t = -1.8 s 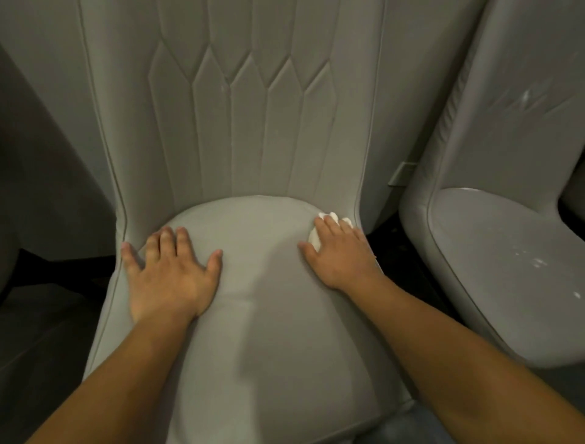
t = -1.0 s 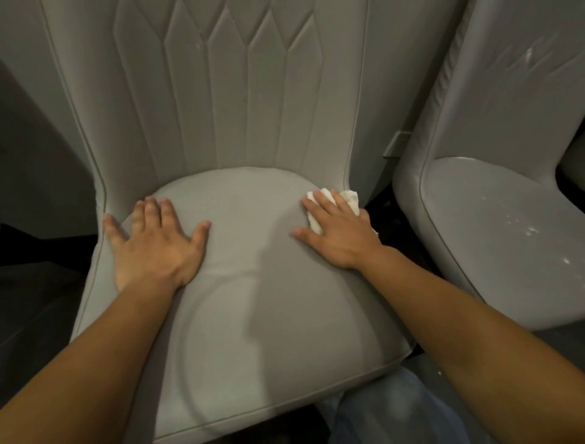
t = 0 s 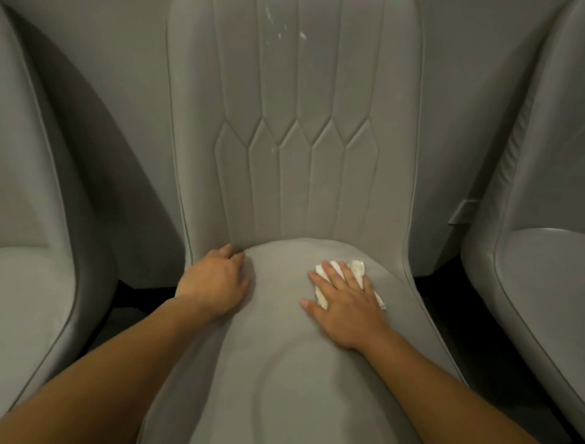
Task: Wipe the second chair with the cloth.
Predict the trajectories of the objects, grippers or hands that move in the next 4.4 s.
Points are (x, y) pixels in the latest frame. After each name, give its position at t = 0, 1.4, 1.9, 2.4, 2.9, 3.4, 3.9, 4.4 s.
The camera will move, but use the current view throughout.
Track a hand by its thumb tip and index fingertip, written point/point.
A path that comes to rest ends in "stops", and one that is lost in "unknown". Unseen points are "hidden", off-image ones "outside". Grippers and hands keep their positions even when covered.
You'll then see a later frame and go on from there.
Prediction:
white cleaning cloth: (344, 282) (265, 43) (242, 20) (241, 3) outside (279, 138) (237, 25) (253, 170)
left hand: (251, 274)/(241, 254) (203, 148)/(183, 169) (216, 159)/(164, 131) (213, 159)/(175, 129) (228, 171)/(174, 125) (218, 167)/(172, 131) (212, 167)/(173, 129) (201, 166)/(173, 132)
right hand: (304, 300)/(310, 270) (225, 70)/(229, 27) (230, 77)/(205, 32) (195, 23)/outside (300, 32)/outside (256, 165)/(253, 129) (198, 49)/(203, 3) (229, 195)/(226, 161)

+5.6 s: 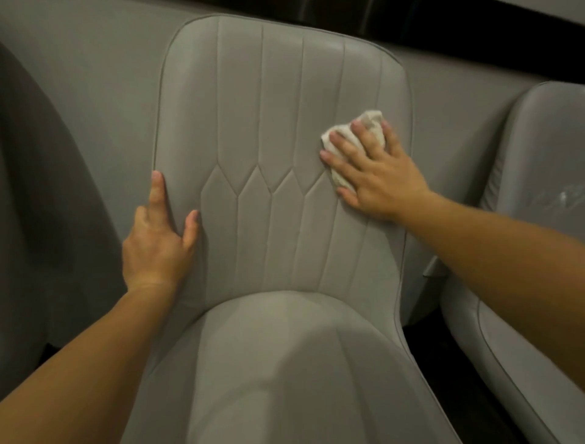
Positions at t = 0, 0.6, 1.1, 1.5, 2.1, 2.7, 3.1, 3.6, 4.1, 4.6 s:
white cleaning cloth: (353, 145) (375, 262) (304, 296) (212, 335) (193, 371) (157, 428) (203, 386) (333, 346) (378, 372) (560, 288)
left hand: (193, 211)/(155, 171) (192, 211)/(152, 172) (189, 220)/(154, 172) (189, 223)/(157, 170) (173, 274)/(152, 203) (171, 339)/(145, 282) (122, 342)/(108, 312) outside/(170, 388) outside/(204, 401) unknown
right hand: (342, 185)/(329, 150) (364, 296)/(351, 263) (276, 301)/(276, 295) (165, 374)/(186, 336) (126, 418)/(141, 367) outside/(87, 440) (153, 440)/(153, 388) (300, 360)/(302, 341) (344, 386)/(350, 378) (535, 328)/(485, 316)

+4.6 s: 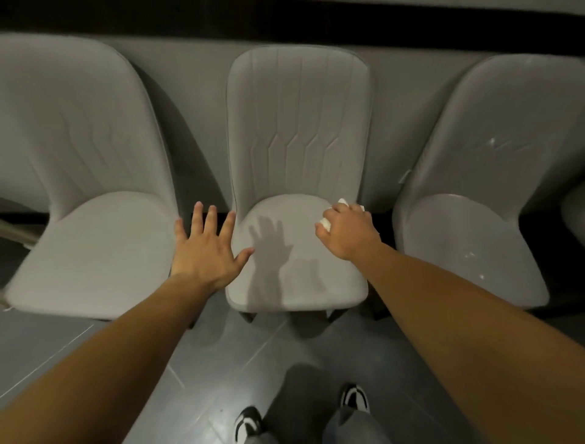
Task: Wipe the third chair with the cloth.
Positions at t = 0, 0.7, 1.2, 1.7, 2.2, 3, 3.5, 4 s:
white cleaning cloth: (340, 214) (569, 230) outside outside outside (573, 212) (461, 228) (434, 201)
left hand: (252, 244)/(230, 208) (382, 213)/(351, 157) outside/(530, 211) outside (545, 193)/(496, 179) (515, 223)/(479, 205) (432, 236)/(404, 227) (412, 214)/(396, 225)
right hand: (319, 222)/(328, 218) (517, 233)/(518, 230) outside outside outside (571, 223)/(550, 213) (449, 240)/(442, 223) (424, 211)/(417, 198)

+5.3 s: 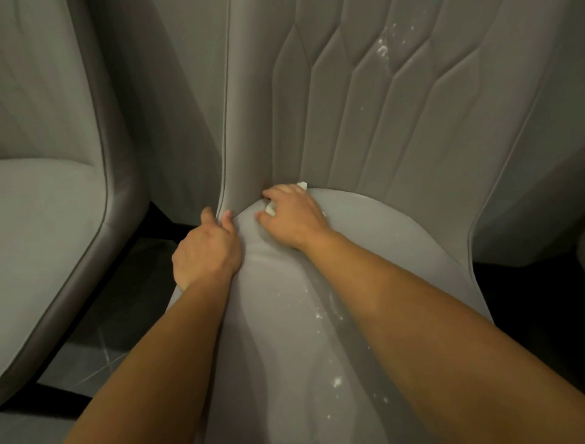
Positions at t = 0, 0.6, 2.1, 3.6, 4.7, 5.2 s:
white cleaning cloth: (289, 199) (328, 279) (308, 233) (355, 254) (399, 262) outside
left hand: (226, 208)/(206, 209) (227, 209)/(213, 227) (250, 228)/(216, 208) (265, 310)/(237, 261) (283, 327)/(255, 267) (282, 327)/(253, 267)
right hand: (260, 212)/(265, 195) (315, 313)/(300, 277) (271, 250)/(282, 218) (321, 271)/(323, 240) (368, 281)/(368, 247) outside/(441, 417)

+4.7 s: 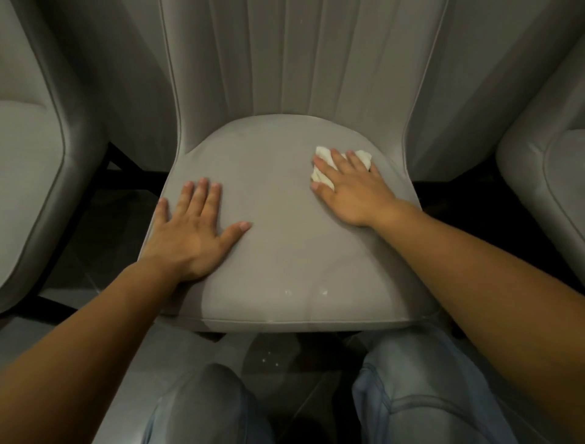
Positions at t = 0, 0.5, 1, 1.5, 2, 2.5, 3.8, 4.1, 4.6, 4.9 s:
white cleaning cloth: (340, 166) (400, 270) (230, 258) (184, 253) (171, 216) (190, 174) (191, 210) (155, 217) (215, 180) (249, 160)
left hand: (243, 220)/(216, 180) (243, 221)/(215, 182) (174, 222)/(166, 193) (115, 224)/(139, 218) (129, 253)/(161, 245) (128, 227)/(164, 230) (210, 129)/(199, 136) (207, 129)/(199, 134) (207, 130)/(199, 132) (211, 135)/(192, 152)
right hand: (314, 183)/(315, 158) (379, 303)/(364, 263) (200, 314)/(183, 269) (162, 310)/(136, 268) (150, 257)/(131, 223) (167, 200)/(161, 173) (166, 244)/(153, 208) (126, 250)/(112, 230) unknown

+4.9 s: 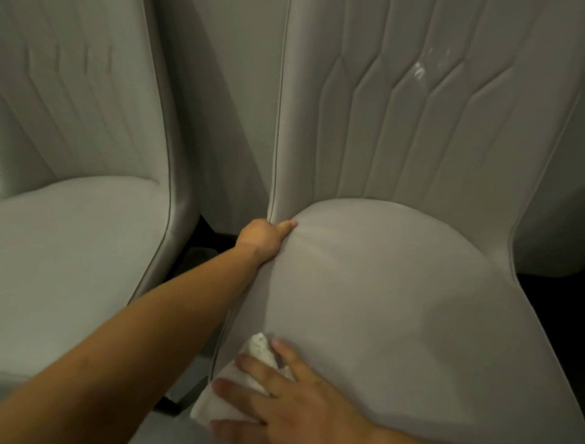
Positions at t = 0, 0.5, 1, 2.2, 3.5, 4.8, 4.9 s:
white cleaning cloth: (336, 253) (392, 224) (325, 23) (382, 95) outside outside outside
left hand: (294, 219)/(271, 230) (286, 216)/(267, 239) (281, 213)/(262, 201) (290, 213)/(263, 189) (289, 215)/(263, 188) (286, 216)/(266, 203) (285, 215)/(265, 202)

